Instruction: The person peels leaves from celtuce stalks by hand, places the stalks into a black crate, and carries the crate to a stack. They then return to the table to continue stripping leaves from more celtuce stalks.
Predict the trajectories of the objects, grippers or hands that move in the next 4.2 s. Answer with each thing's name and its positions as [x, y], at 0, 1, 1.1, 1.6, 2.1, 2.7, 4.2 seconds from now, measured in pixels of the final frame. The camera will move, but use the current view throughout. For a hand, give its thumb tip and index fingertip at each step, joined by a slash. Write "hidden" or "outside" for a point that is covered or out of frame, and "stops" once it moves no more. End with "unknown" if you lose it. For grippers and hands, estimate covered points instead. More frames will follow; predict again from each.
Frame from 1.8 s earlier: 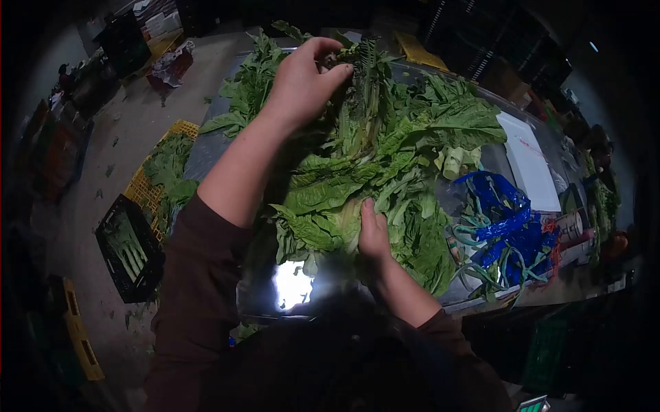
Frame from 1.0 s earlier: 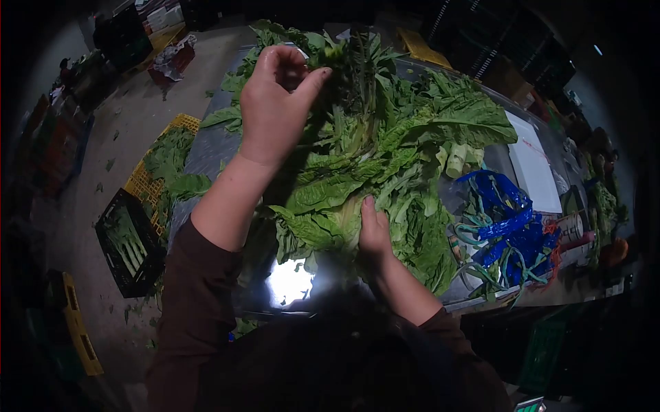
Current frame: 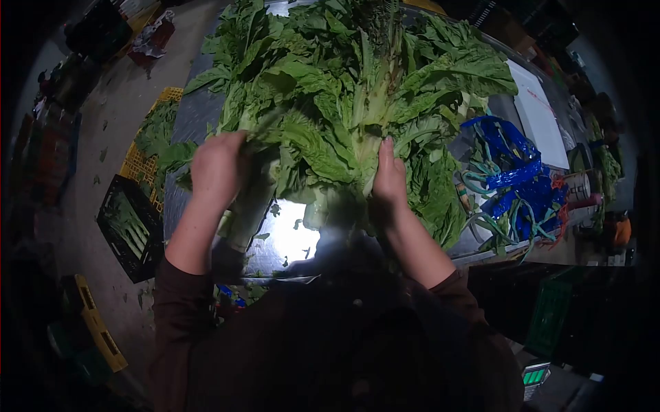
thick pale celtuce stalk: [363, 139] [355, 102] [354, 102] [362, 137] [364, 122] [369, 127] [388, 150]
left hand: [249, 157]/[249, 135] [373, 141]/[382, 121] [372, 144]/[385, 126] [270, 127]/[273, 127] [331, 231]/[309, 198] [328, 254]/[345, 233] [326, 234]/[313, 203]
right hand: [384, 141]/[360, 147] [354, 149]/[334, 135] [351, 154]/[334, 137] [382, 137]/[351, 140] [401, 100]/[377, 120] [386, 103]/[368, 100] [312, 181]/[318, 169]

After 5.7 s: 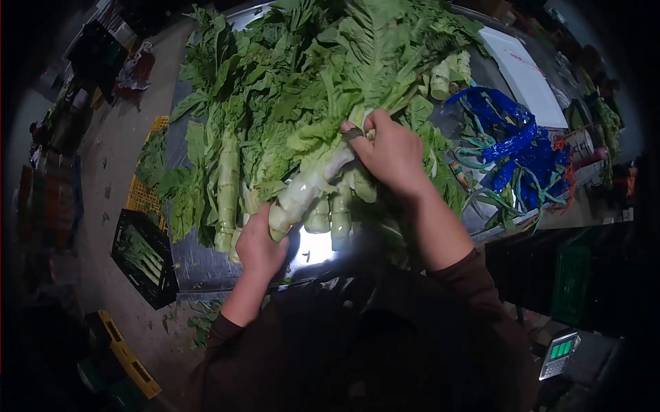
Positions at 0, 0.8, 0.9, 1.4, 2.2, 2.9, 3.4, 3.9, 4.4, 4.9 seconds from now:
thick pale celtuce stalk: [338, 157] [367, 159] [364, 165] [368, 164] [377, 170] [366, 150] [362, 152] [359, 151] [361, 149] [342, 132]
large celtuce leaf: [376, 57] [252, 98] [227, 126] [207, 191] [207, 191] hidden hidden hidden hidden hidden
dark green celtuce leaf: hidden hidden hidden hidden [472, 69] [263, 212] [308, 261] stops
left hand: [282, 235]/[269, 204] [283, 240]/[279, 208] [285, 242]/[279, 212] [283, 228]/[277, 205] [279, 228]/[278, 208] [295, 241]/[288, 218] [280, 236]/[272, 211] [281, 239]/[269, 212] [285, 239]/[275, 212] [290, 248]/[284, 220]
right hand: [342, 132]/[371, 128] [301, 169]/[308, 150] [270, 202]/[275, 180] [382, 130]/[397, 102] [434, 108]/[462, 96] [318, 214]/[302, 170] [459, 111]/[456, 85] [447, 110]/[455, 89] [434, 113]/[443, 97] [388, 162]/[388, 162]

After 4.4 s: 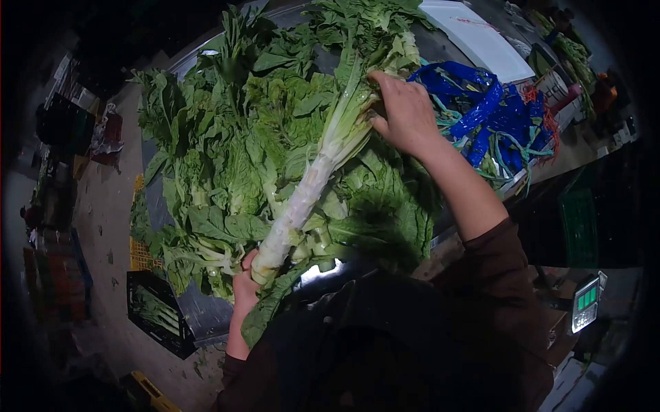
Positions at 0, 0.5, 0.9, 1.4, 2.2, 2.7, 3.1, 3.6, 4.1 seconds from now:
thick pale celtuce stalk: [322, 167] [297, 157] [311, 165] [315, 166] [326, 164] [323, 168] [330, 172] [324, 172] [329, 172]
left hand: [272, 272]/[257, 249] [277, 281]/[266, 256] [280, 288]/[275, 263] [281, 281]/[266, 251] [272, 279]/[253, 253] [268, 277]/[248, 252] [262, 275]/[246, 250] [251, 272]/[235, 248] [256, 270]/[238, 247]
right hand: [376, 114]/[379, 94] [336, 184]/[336, 184] [354, 79]/[361, 51] [338, 92]/[353, 76] [386, 92]/[394, 69] [368, 127]/[372, 102] [385, 122]/[390, 106] [416, 98]/[413, 75] [424, 76]/[425, 67]

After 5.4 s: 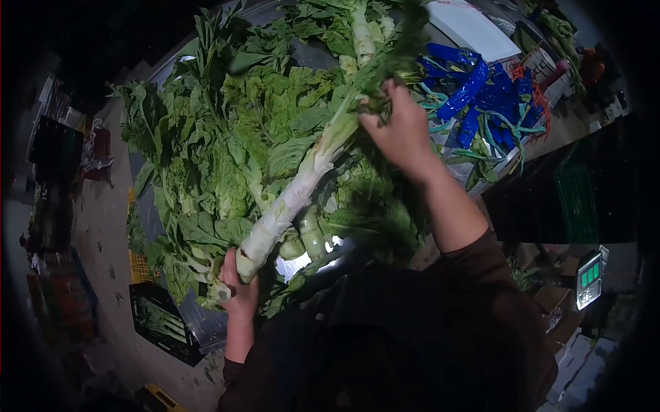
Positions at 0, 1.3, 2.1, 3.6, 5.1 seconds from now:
thick pale celtuce stalk: [316, 165] [285, 149] [287, 145] [230, 139] [215, 145]
left hand: [250, 268]/[233, 248] [266, 293]/[259, 259] [261, 298]/[252, 265] [229, 267]/[198, 246] [236, 305]/[253, 268]
right hand: [360, 115]/[377, 87] [317, 131]/[314, 124] [303, 104]/[320, 75] [352, 159]/[346, 132] [259, 171]/[250, 150]

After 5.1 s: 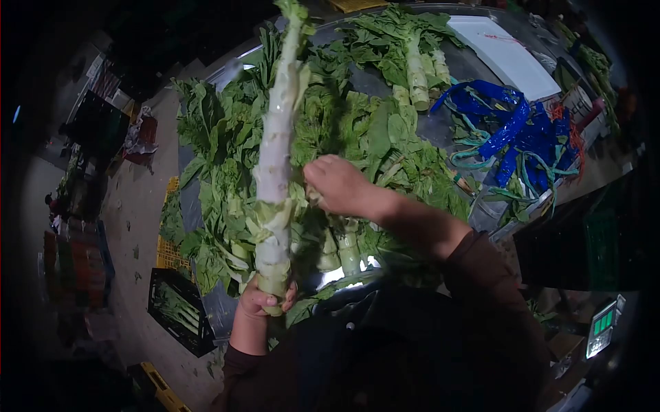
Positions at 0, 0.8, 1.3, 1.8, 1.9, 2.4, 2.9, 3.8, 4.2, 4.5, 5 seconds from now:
thick pale celtuce stalk: [276, 154] [338, 182] [336, 213] [333, 220] [332, 219] [345, 222] [350, 239] [491, 299] [498, 359] [489, 372] [478, 395]
left hand: [271, 302]/[293, 272] [250, 277]/[237, 253] [234, 274]/[226, 261] [250, 276]/[242, 254] [251, 278]/[242, 255] [244, 253]/[244, 237] [261, 263]/[264, 245] [406, 355]/[423, 315] [453, 377]/[471, 347] [459, 370]/[485, 354] [471, 370]/[491, 370]
right hand: [313, 185]/[308, 164] [460, 127]/[468, 110] [434, 145]/[429, 135] [378, 211]/[370, 194] [376, 212]/[367, 197] [394, 190]/[407, 171] [373, 237]/[387, 226] [501, 341]/[503, 339] [480, 382]/[484, 378] [477, 387]/[486, 381] [469, 395]/[482, 387]

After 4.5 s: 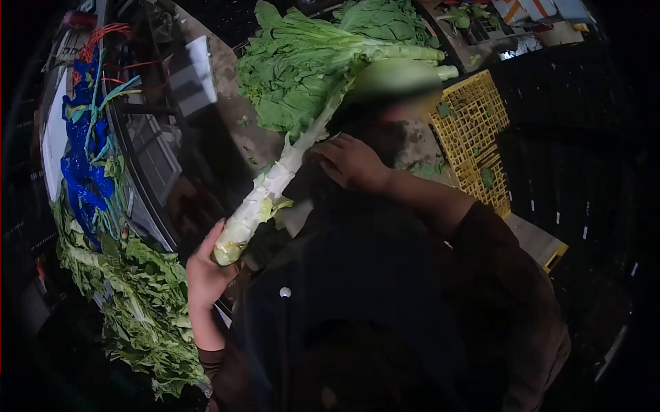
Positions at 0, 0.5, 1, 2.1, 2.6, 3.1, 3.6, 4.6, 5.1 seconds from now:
thick pale celtuce stalk: [291, 160] [343, 167] [406, 97] [403, 93] [403, 98] [408, 85] [406, 89] [398, 87] [396, 91]
leafy green celtuce stalk: hidden hidden hidden [377, 86] [375, 84] [376, 82] [376, 82] [369, 57] [369, 86]
left hand: [241, 267]/[223, 223] [257, 229]/[261, 187] [321, 161]/[307, 137] [377, 89]/[363, 80] [377, 91]/[367, 85] [372, 87]/[362, 82] [372, 87]/[362, 82] [363, 69]/[357, 53] [357, 103]/[356, 80]
right hand: [324, 170]/[316, 152] [353, 167]/[341, 143] [424, 101]/[427, 86] [418, 75]/[419, 66] [428, 70]/[435, 66] [461, 55]/[462, 47] [464, 55]/[465, 50] [429, 76]/[424, 68] [425, 76]/[415, 66]

